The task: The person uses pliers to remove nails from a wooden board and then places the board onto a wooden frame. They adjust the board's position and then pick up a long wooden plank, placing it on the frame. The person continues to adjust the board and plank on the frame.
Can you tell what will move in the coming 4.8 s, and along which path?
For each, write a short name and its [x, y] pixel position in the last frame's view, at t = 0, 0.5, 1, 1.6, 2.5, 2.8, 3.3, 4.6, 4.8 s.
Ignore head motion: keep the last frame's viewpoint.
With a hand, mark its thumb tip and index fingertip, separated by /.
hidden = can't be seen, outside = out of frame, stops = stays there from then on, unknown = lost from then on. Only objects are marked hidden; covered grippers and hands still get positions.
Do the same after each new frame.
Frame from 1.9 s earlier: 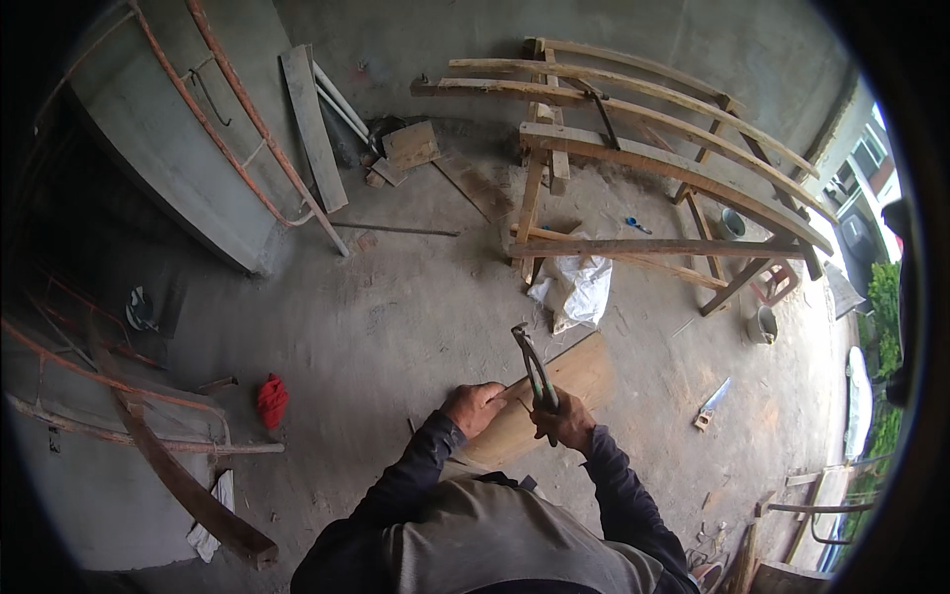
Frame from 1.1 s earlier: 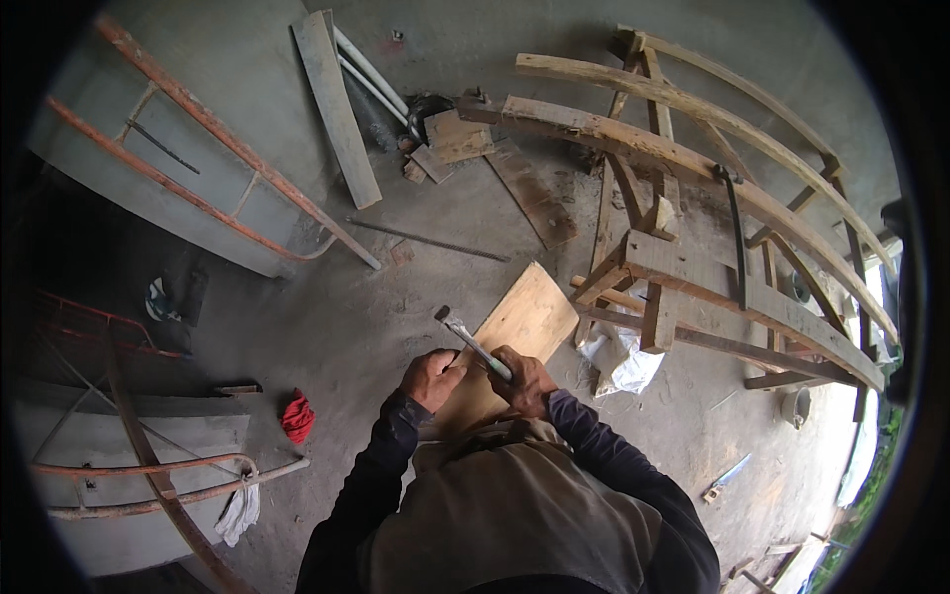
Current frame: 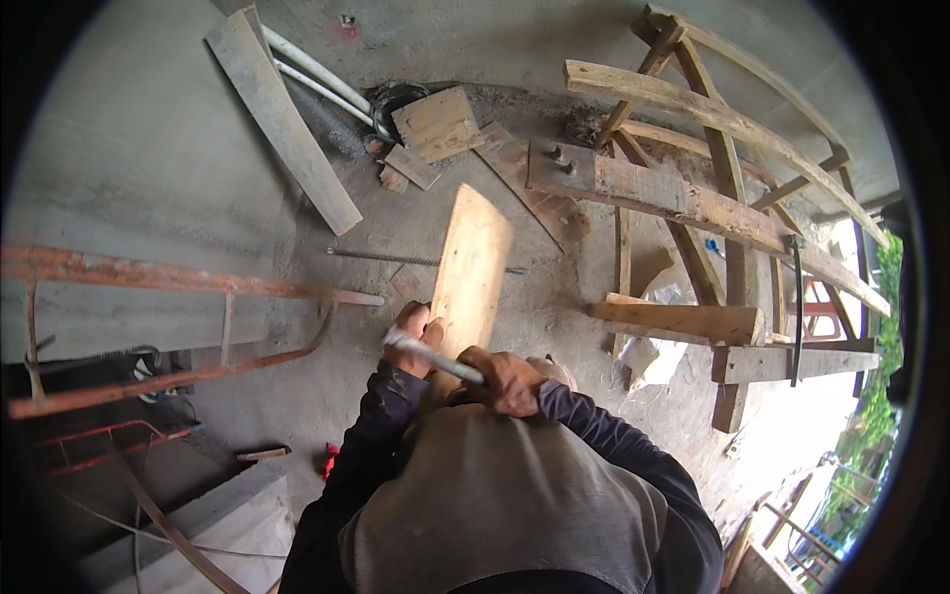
square plywood board: [466, 290] [377, 189] [610, 34] [657, 145] [664, 161] [665, 160] [665, 150] stops
metal pincer pliers: [433, 358] [567, 307] [631, 310] [662, 248] [663, 250] [668, 252] [665, 250] [668, 240] [668, 238]
left hand: [441, 324]/[431, 324] [332, 200]/[342, 202] outside [646, 87]/[639, 90] [661, 105]/[663, 109] [662, 105]/[667, 103] [613, 75]/[612, 103] [605, 87]/[596, 83] [602, 87]/[593, 83]
right hand: [473, 378]/[467, 359] [558, 320]/[563, 319] [617, 299]/[614, 304] [622, 222]/[628, 237] [627, 231]/[636, 245] [631, 234]/[639, 247] [629, 230]/[636, 242] [636, 235]/[647, 244] [634, 234]/[646, 244]

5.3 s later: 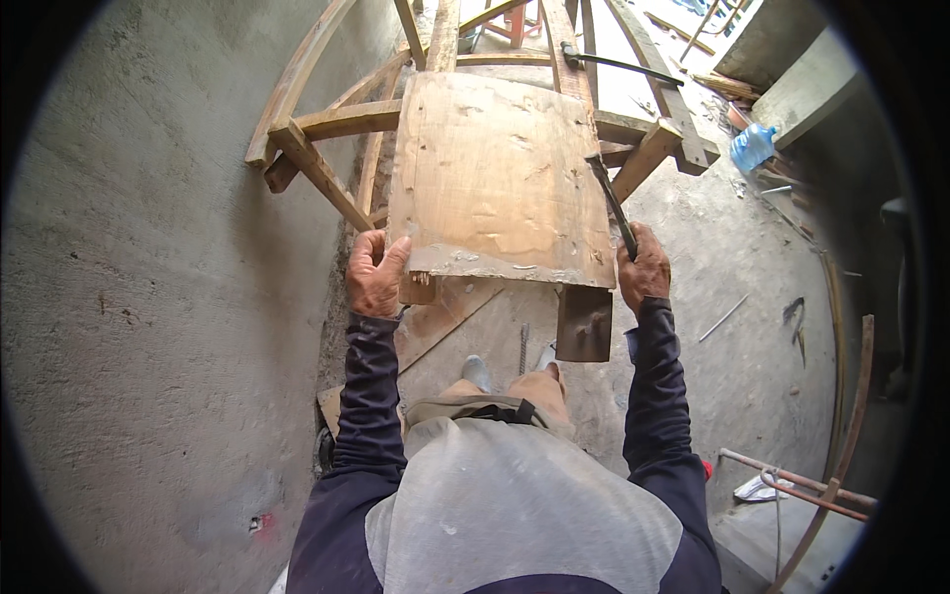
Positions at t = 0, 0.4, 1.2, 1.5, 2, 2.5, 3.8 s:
square plywood board: [500, 178] [605, 110] [580, 154] [674, 158] [537, 146] [502, 199] [508, 194]
metal pincer pliers: [615, 211] [638, 65] [750, 174] [820, 158] [636, 101] [617, 210] [641, 192]
left hand: [407, 240]/[398, 241] [670, 246]/[639, 182] [445, 219]/[456, 210] [565, 259]/[510, 198] [582, 260]/[578, 244] [475, 298]/[480, 318] [387, 294]/[429, 279]
right hand: [622, 240]/[628, 229] [631, 115]/[625, 119] [717, 199]/[710, 195] [797, 168]/[785, 155] [636, 159]/[642, 155] [606, 246]/[620, 249] [618, 223]/[614, 207]

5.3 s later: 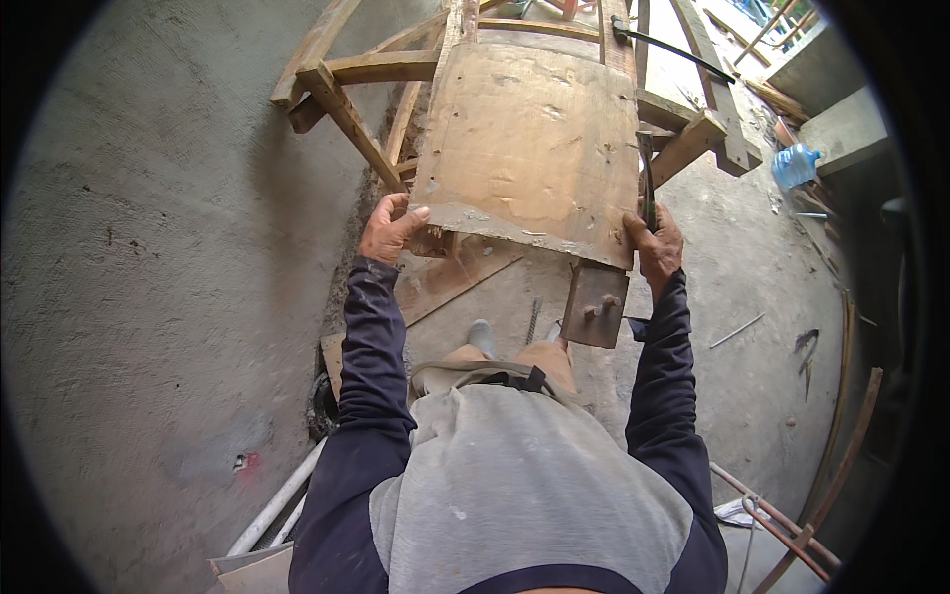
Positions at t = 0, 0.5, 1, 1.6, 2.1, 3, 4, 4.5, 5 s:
square plywood board: [530, 151] [531, 152] [529, 152] [530, 149] [529, 137] [562, 135] [622, 171] [683, 107] [677, 93]
metal pincer pliers: [647, 186] [644, 190] [644, 192] [645, 197] [648, 197] [683, 194] [729, 264] [754, 219] [705, 178]
long rough wooden plank with nail: [462, 24] [462, 24] [462, 24] [462, 24] [462, 24] [462, 24] [468, 3] outside outside
left hand: [425, 208]/[413, 196] [419, 202]/[412, 202] [418, 213]/[406, 209] [422, 214]/[434, 207] [410, 171]/[416, 171] [446, 147]/[451, 143] [432, 225]/[421, 200] [376, 224]/[412, 213] [406, 222]/[417, 212]
right hand: [631, 217]/[636, 207] [630, 221]/[634, 208] [630, 218]/[631, 208] [630, 220]/[630, 210] [634, 217]/[635, 210] [663, 213]/[661, 204] [718, 281]/[707, 258] [739, 209]/[736, 191] [695, 174]/[687, 173]

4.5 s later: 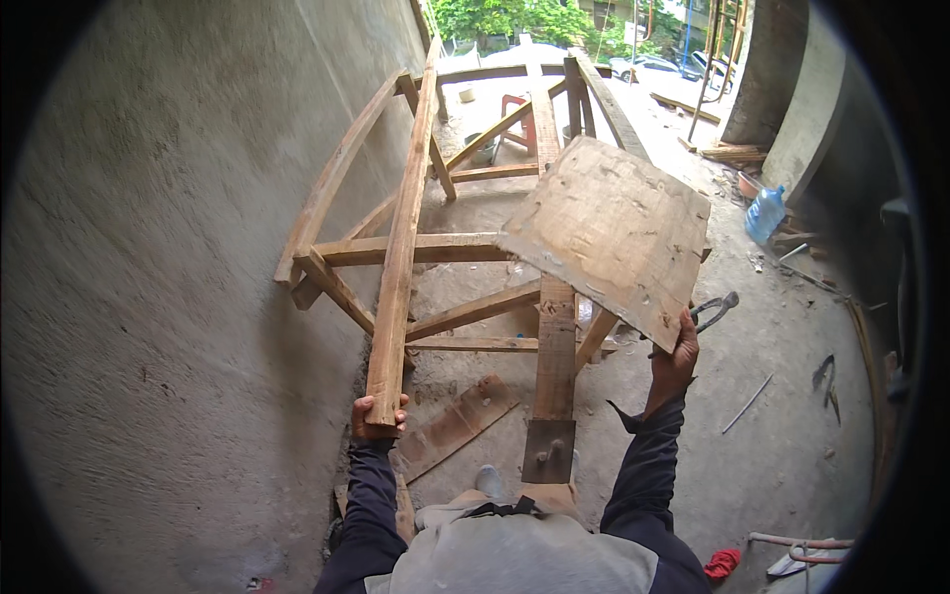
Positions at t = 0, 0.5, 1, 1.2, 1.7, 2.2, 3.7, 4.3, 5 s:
metal pincer pliers: [704, 316] [652, 296] [636, 427] [619, 466] [604, 478] [602, 490] [807, 182] [805, 165] [798, 214]
long rough wooden plank with nail: [410, 193] [415, 204] [414, 246] [413, 252] [414, 248] [423, 231] [699, 123] [741, 128] [779, 156]
left hand: [365, 398]/[397, 385] [388, 396]/[400, 385] [422, 392]/[409, 377] [416, 395]/[423, 393] [418, 395]/[428, 393] [413, 390]/[426, 389] [780, 174]/[782, 178] [783, 170]/[786, 172] [794, 242]/[779, 238]
right hand: [686, 314]/[681, 297] [641, 296]/[635, 297] [627, 426]/[628, 426] [611, 465]/[611, 470] [596, 478]/[596, 482] [594, 490]/[593, 493] [797, 177]/[790, 185] [809, 173]/[793, 173] [812, 225]/[793, 229]

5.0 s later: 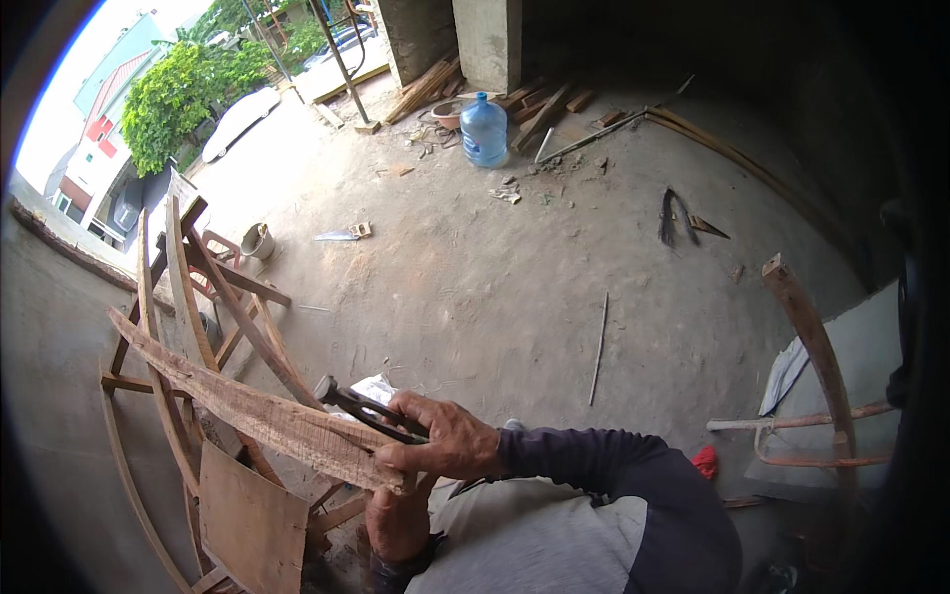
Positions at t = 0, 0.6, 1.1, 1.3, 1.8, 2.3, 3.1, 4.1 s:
metal pincer pliers: [371, 413] [514, 336] [558, 300] [615, 246] [636, 229] [619, 152] [671, 92] [672, 67]
long rough wooden plank with nail: [245, 408] [268, 351] [316, 349] [362, 328] [439, 300] [481, 212] [581, 122] [618, 111]
left hand: [380, 498]/[383, 444] [239, 395]/[253, 356] [234, 350]/[252, 334] [283, 329]/[296, 317] [398, 275]/[403, 289] [445, 195]/[444, 210] [570, 108]/[569, 118] [621, 92]/[626, 98]
right hand: [389, 462]/[389, 425] [501, 348]/[510, 342] [544, 307]/[551, 311] [606, 254]/[610, 261] [631, 231]/[635, 239] [620, 155]/[625, 163] [671, 94]/[676, 98] [673, 68]/[676, 69]

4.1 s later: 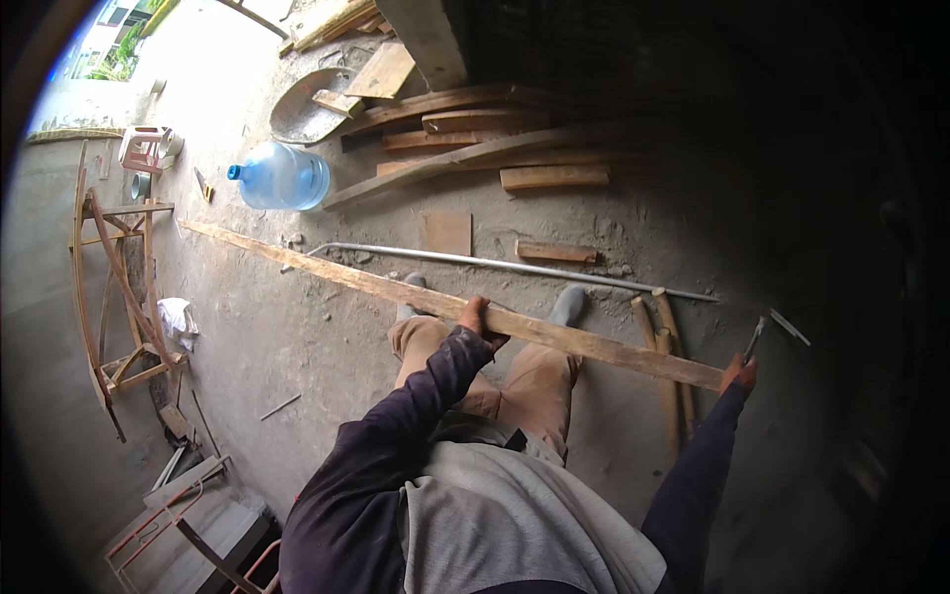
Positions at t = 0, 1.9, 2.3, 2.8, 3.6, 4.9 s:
metal pincer pliers: [751, 345] [551, 378] [550, 382] [545, 390] [617, 247] hidden
long rough wooden plank with nail: [453, 309] [525, 198] stops
long smooth wooden beam: [475, 151] [475, 151] [501, 176] [514, 186] [586, 245] [475, 380]
left hand: [485, 298]/[495, 309] [492, 207]/[493, 198] [486, 195]/[479, 169] [469, 201]/[465, 187] [458, 310]/[477, 348] [459, 399]/[431, 397]
right hand: [741, 353]/[751, 356] [537, 378]/[549, 389] [537, 383]/[550, 394] [531, 391]/[543, 398] [610, 241]/[590, 246] [607, 276]/[594, 279]

